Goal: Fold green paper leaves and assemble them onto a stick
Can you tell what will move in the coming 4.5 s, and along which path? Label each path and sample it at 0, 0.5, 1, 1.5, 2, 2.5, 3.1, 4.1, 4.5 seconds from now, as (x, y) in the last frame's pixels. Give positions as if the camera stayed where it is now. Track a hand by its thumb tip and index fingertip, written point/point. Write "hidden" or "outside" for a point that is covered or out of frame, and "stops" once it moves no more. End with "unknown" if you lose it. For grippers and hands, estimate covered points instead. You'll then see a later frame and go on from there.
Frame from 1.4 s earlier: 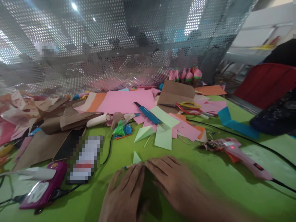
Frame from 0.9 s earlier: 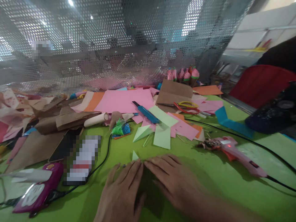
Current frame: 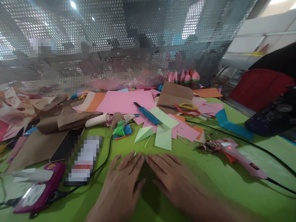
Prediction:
light green paper leaf: (136, 154) (138, 157) (141, 154) (143, 152) (144, 151) (144, 152) (144, 150) (143, 152) (140, 151)
left hand: (140, 175)/(146, 157) (127, 182)/(138, 164) (136, 175)/(143, 157) (138, 167)/(143, 151) (143, 164)/(143, 147) (142, 173)/(142, 150) (144, 171)/(142, 147) (145, 178)/(143, 150) (127, 151)/(129, 135)
right hand: (152, 176)/(145, 159) (151, 173)/(144, 158) (151, 169)/(145, 153) (152, 167)/(145, 154) (150, 166)/(146, 151) (150, 172)/(146, 155) (149, 167)/(146, 152) (150, 170)/(146, 154) (157, 155)/(150, 146)

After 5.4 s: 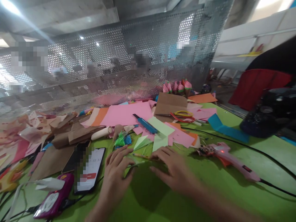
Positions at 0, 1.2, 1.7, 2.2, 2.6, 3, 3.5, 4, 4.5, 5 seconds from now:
light green paper leaf: (133, 165) (141, 164) (146, 172) (143, 171) (146, 173) (147, 173) (147, 137) (138, 134) (131, 131) (131, 131)
light green paper leaf: (142, 142) (142, 142) (142, 142) (142, 142) (142, 142) (142, 142) (142, 142) (141, 143) (139, 155) (132, 164)
left hand: (133, 164)/(135, 166) (138, 165)/(137, 167) (141, 171)/(144, 166) (138, 167)/(135, 167) (140, 168)/(140, 168) (140, 167)/(139, 169) (125, 157)/(128, 151) (120, 157)/(121, 153) (130, 167)/(131, 154) (122, 170)/(130, 167)
right hand: (153, 167)/(151, 162) (153, 167)/(149, 153) (148, 179)/(156, 176) (149, 176)/(149, 175) (149, 180)/(157, 175) (150, 173)/(155, 174) (148, 138)/(149, 139) (148, 142)/(139, 141) (142, 149)/(140, 150) (156, 162)/(152, 159)

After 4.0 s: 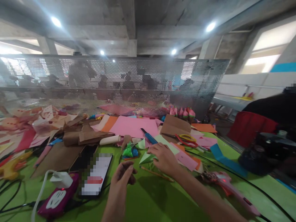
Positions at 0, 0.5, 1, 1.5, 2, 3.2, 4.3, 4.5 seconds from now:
light green paper leaf: (149, 148) (141, 144) stops
light green paper leaf: (147, 158) (147, 169) (140, 176) (146, 187) (144, 186) (144, 185) stops
thin yellow pencil-like stick: (156, 174) (156, 174) (154, 174) (152, 181) (152, 192) (152, 196) (153, 193) (153, 193)
left hand: (135, 166)/(133, 163) (139, 179)/(144, 165) (134, 179)/(141, 178) (142, 193)/(148, 194) (144, 198)/(145, 201) (142, 196)/(145, 196) (142, 198)/(147, 200) (141, 198)/(147, 200)
right hand: (156, 158)/(148, 156) (153, 162)/(152, 163) (162, 179)/(158, 176) (160, 184)/(156, 183) (158, 193)/(153, 194) (163, 197)/(157, 199) (157, 195)/(156, 199) (160, 199)/(158, 201)

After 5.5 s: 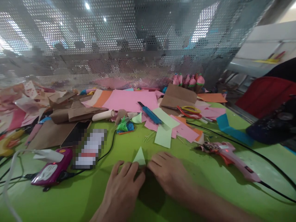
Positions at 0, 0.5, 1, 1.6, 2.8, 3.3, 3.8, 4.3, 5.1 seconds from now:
light green paper leaf: (140, 157) (140, 156) (139, 155) (141, 156) (141, 151) (141, 149) hidden hidden hidden
left hand: (134, 176)/(143, 172) (133, 173)/(143, 163) (138, 170)/(145, 157) (138, 169)/(142, 154) (140, 166)/(144, 153) (138, 168)/(142, 152) (142, 164)/(144, 149) (144, 158)/(145, 144) (141, 161)/(145, 146)
right hand: (153, 169)/(153, 174) (152, 169)/(151, 171) (156, 178)/(143, 167) (157, 171)/(144, 164) (153, 167)/(144, 157) (151, 161)/(146, 156) (150, 163)/(145, 150) (148, 161)/(146, 148) (149, 163)/(146, 151)

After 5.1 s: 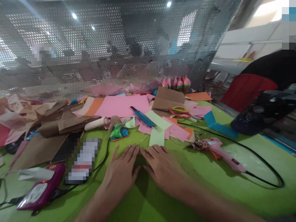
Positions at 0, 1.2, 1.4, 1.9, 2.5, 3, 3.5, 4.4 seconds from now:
light green paper leaf: hidden hidden hidden hidden (140, 152) (140, 145) (141, 147) (152, 148)
thin yellow pencil-like stick: hidden hidden hidden hidden (148, 152) (150, 145) (160, 136) hidden
left hand: (137, 166)/(140, 150) (142, 166)/(140, 147) (138, 172)/(139, 152) (138, 170)/(138, 152) (131, 158)/(138, 145) (133, 157)/(139, 149) (135, 153)/(140, 148) (146, 162)/(149, 159)
right hand: (145, 167)/(141, 155) (146, 163)/(142, 154) (145, 167)/(140, 157) (143, 167)/(139, 157) (152, 156)/(152, 157) (158, 147)/(157, 148) (164, 139)/(161, 136) (153, 153)/(157, 158)

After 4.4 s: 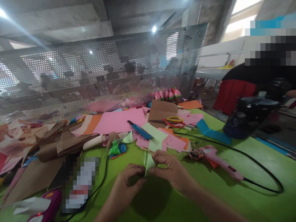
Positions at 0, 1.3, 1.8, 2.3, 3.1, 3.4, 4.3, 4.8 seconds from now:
light green paper leaf: (128, 138) (128, 138) (128, 138) (131, 141) (138, 149) (138, 161) (136, 160) (133, 156)
light green paper leaf: (148, 163) (151, 167) (141, 160) (116, 144) (130, 153) (134, 161) (133, 160) (131, 156)
left hand: (144, 178)/(147, 175) (143, 175)/(145, 176) (132, 157)/(131, 152) (113, 146)/(110, 139) (121, 163)/(126, 163) (121, 164)/(128, 162) (124, 159)/(124, 152) (124, 152)/(124, 155)
right hand: (148, 168)/(153, 173) (151, 162)/(153, 164) (143, 149)/(144, 152) (131, 137)/(133, 138) (137, 143)/(137, 142) (135, 154)/(132, 156) (135, 153)/(135, 154) (134, 149)/(135, 150)

